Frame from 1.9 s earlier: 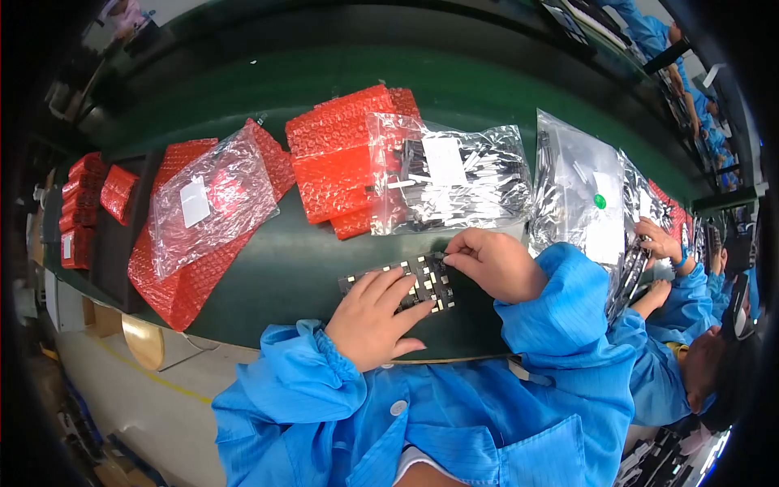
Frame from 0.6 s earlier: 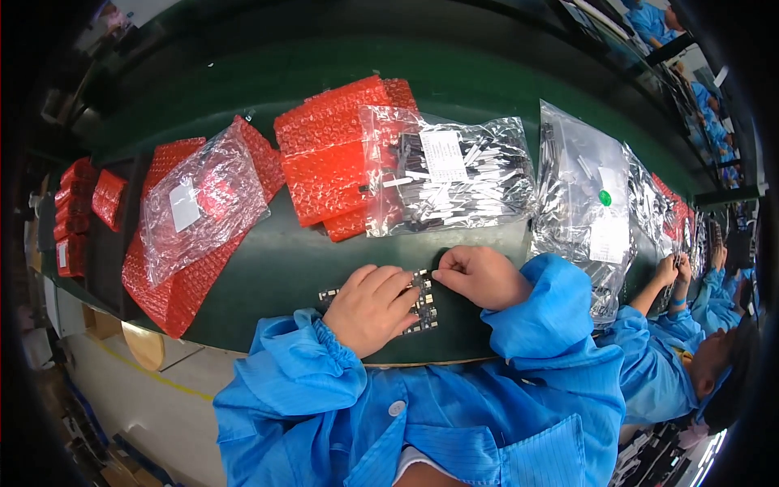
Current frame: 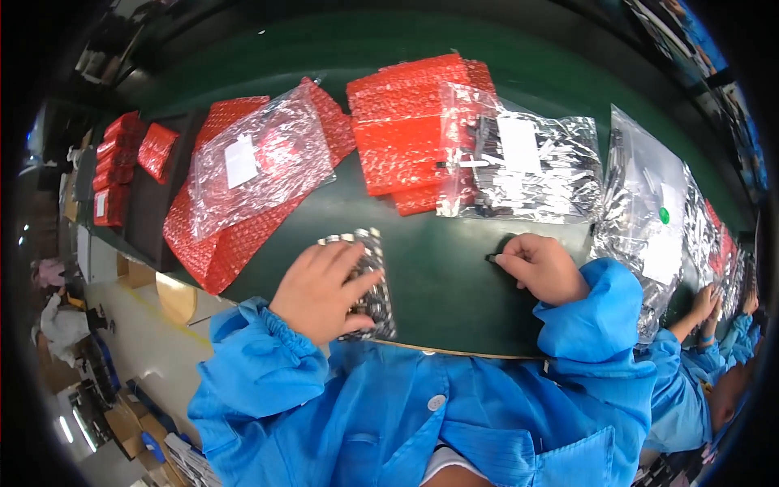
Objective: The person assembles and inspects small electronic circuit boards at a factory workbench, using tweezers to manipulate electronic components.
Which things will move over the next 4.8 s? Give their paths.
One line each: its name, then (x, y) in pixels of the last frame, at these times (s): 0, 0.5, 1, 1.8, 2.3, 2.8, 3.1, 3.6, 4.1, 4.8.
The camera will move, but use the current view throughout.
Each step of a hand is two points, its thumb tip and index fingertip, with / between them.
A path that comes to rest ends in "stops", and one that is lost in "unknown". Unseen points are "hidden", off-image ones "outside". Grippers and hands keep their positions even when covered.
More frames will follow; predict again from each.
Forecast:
black circuit board panel: (357, 287) (418, 301) (441, 288) (439, 291) (439, 290) (440, 291) (439, 290) (442, 289) (441, 297) (441, 297)
black flex cable with white label: (491, 258) (488, 268) (498, 265) (493, 265) (492, 263) (490, 264) (490, 263) (496, 263) (580, 267) (580, 267)
black flex cable with white label: (473, 163) (473, 163) (473, 163) (473, 163) (473, 163) (473, 163) (473, 163) (473, 163) (439, 161) (473, 241)
left hand: (365, 321)/(375, 274) (431, 329)/(434, 289) (470, 316)/(480, 279) (477, 307)/(488, 272) (478, 308)/(488, 273) (478, 307)/(488, 274) (478, 306)/(487, 273) (458, 298)/(468, 264) (412, 156)/(406, 163) (464, 293)/(462, 283)
right hand: (499, 259)/(503, 264) (494, 270)/(500, 271) (504, 269)/(509, 270) (499, 268)/(508, 266) (499, 268)/(506, 265) (497, 266)/(505, 264) (496, 265)/(503, 261) (507, 263)/(513, 247) (496, 262)/(502, 246) (485, 304)/(490, 282)

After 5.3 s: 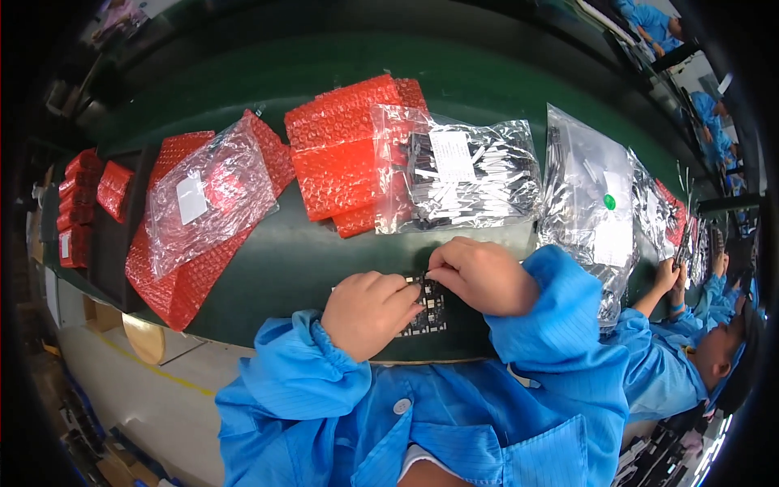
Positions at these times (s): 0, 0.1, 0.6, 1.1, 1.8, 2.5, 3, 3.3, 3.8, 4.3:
black flex cable with white label: hidden hidden hidden hidden hidden hidden hidden (511, 238) (524, 236) (485, 253)
black flex cable with white label: (427, 273) (426, 275) (423, 279) (422, 278) (422, 278) (419, 280) (417, 279) (510, 259) (515, 256) (500, 254)
black flex cable with white label: hidden hidden hidden hidden hidden hidden hidden hidden (380, 174) (385, 331)
right hand: (434, 276)/(437, 267) (431, 275)/(438, 269) (430, 280)/(438, 277) (429, 281)/(437, 278) (430, 277)/(437, 276) (428, 278)/(436, 277) (425, 281)/(435, 277) (433, 274)/(438, 262) (437, 278)/(442, 263) (399, 344)/(387, 317)

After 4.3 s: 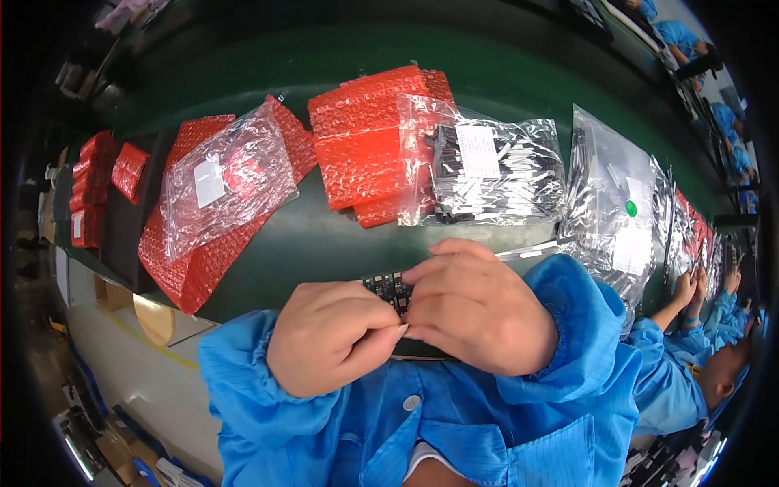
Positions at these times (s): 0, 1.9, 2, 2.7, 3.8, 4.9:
black circuit board panel: (397, 296) (420, 298) (420, 299) (420, 299) (415, 300) (416, 306)
black flex cable with white label: (514, 252) (529, 246) (529, 246) (529, 247) (505, 243) (525, 246)
black flex cable with white label: (528, 254) (528, 252) (529, 252) (529, 253) (531, 238) (541, 238)
black flex cable with white label: (404, 326) (431, 268) (431, 268) (430, 269) hidden (527, 254)
left hand: (395, 331)/(390, 324) (420, 293)/(422, 279) (419, 293)/(422, 279) (419, 292)/(424, 277) (393, 208)/(390, 195) (327, 194)/(328, 198)
right hand: (417, 340)/(408, 312) (436, 268)/(445, 266) (436, 268)/(445, 265) (436, 269)/(444, 265) (433, 287)/(442, 266) (437, 283)/(440, 264)

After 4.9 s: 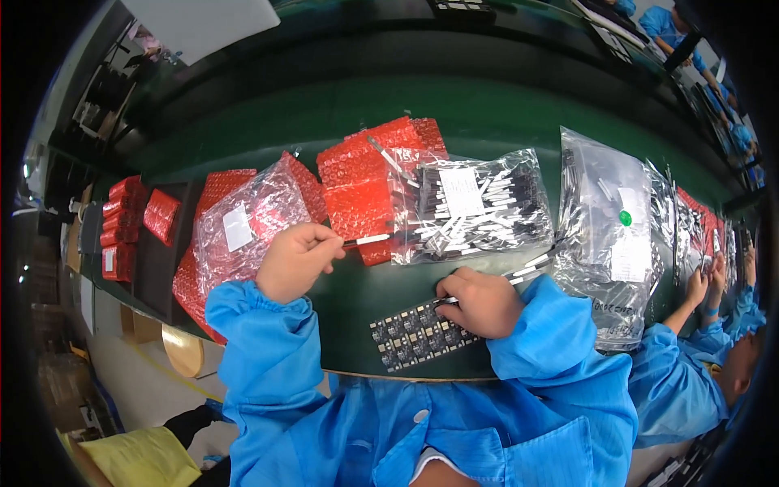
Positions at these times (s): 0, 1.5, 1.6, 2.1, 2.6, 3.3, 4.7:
black flex cable with white label: (372, 239) (246, 247) (264, 294) (410, 299) (423, 307) (423, 307) hidden
left hand: (339, 239)/(341, 242) (197, 264)/(189, 249) (202, 310)/(186, 295) (405, 325)/(400, 310) (412, 334)/(411, 315) unknown
right hand: (443, 312)/(444, 294) (455, 331)/(441, 306) (456, 327)/(446, 298) (423, 310)/(421, 294) (428, 307)/(432, 302) (431, 305)/(435, 302) (435, 306)/(434, 286)

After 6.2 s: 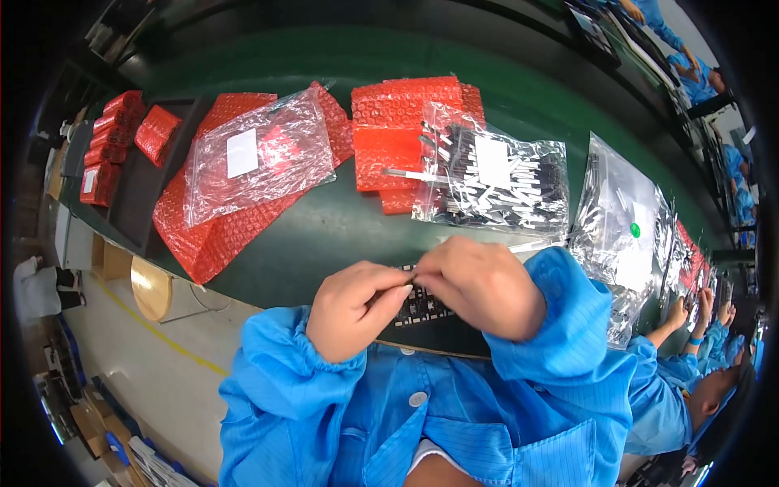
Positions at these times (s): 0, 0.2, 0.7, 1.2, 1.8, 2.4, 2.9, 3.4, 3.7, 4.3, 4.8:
black flex cable with white label: (413, 278) (426, 266) (423, 274) stops
right hand: (425, 286)/(423, 270) (429, 266)/(431, 260) stops

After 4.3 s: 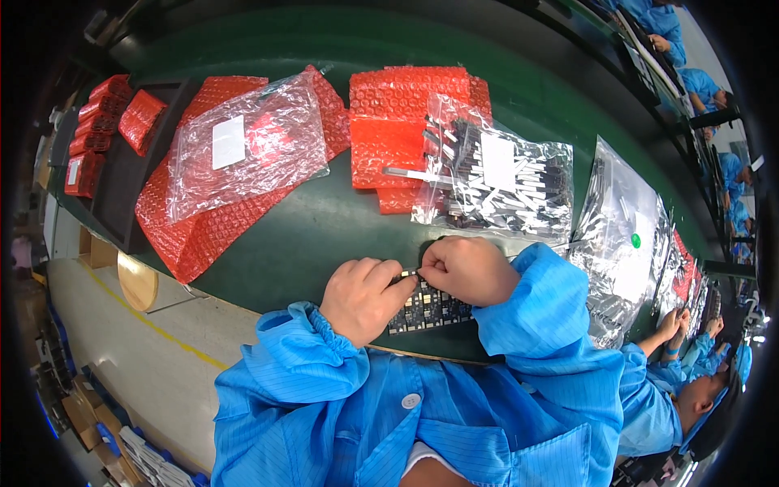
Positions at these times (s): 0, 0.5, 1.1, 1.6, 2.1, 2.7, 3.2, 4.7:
black circuit board panel: (416, 302) (416, 303) (415, 301) (436, 300) (438, 297) (442, 302) (442, 302) (422, 300)
black flex cable with white label: (422, 175) (422, 175) (422, 175) (422, 175) (377, 178) (366, 206) (366, 224) (410, 271)
black flex cable with white label: hidden hidden hidden hidden (424, 178) (355, 191) hidden (398, 190)
left hand: (399, 295)/(410, 280) (396, 297)/(410, 280) (395, 294)/(410, 279) (380, 236)/(378, 220) (323, 176)/(324, 178) (321, 204)/(327, 206) (346, 226)/(345, 219) (387, 303)/(389, 287)
right hand: (425, 274)/(429, 268) (424, 273)/(428, 268) (421, 274)/(424, 267) (428, 279)/(429, 259) (437, 260)/(437, 239) (424, 212)/(423, 175) (377, 227)/(374, 214) (419, 273)/(427, 268)

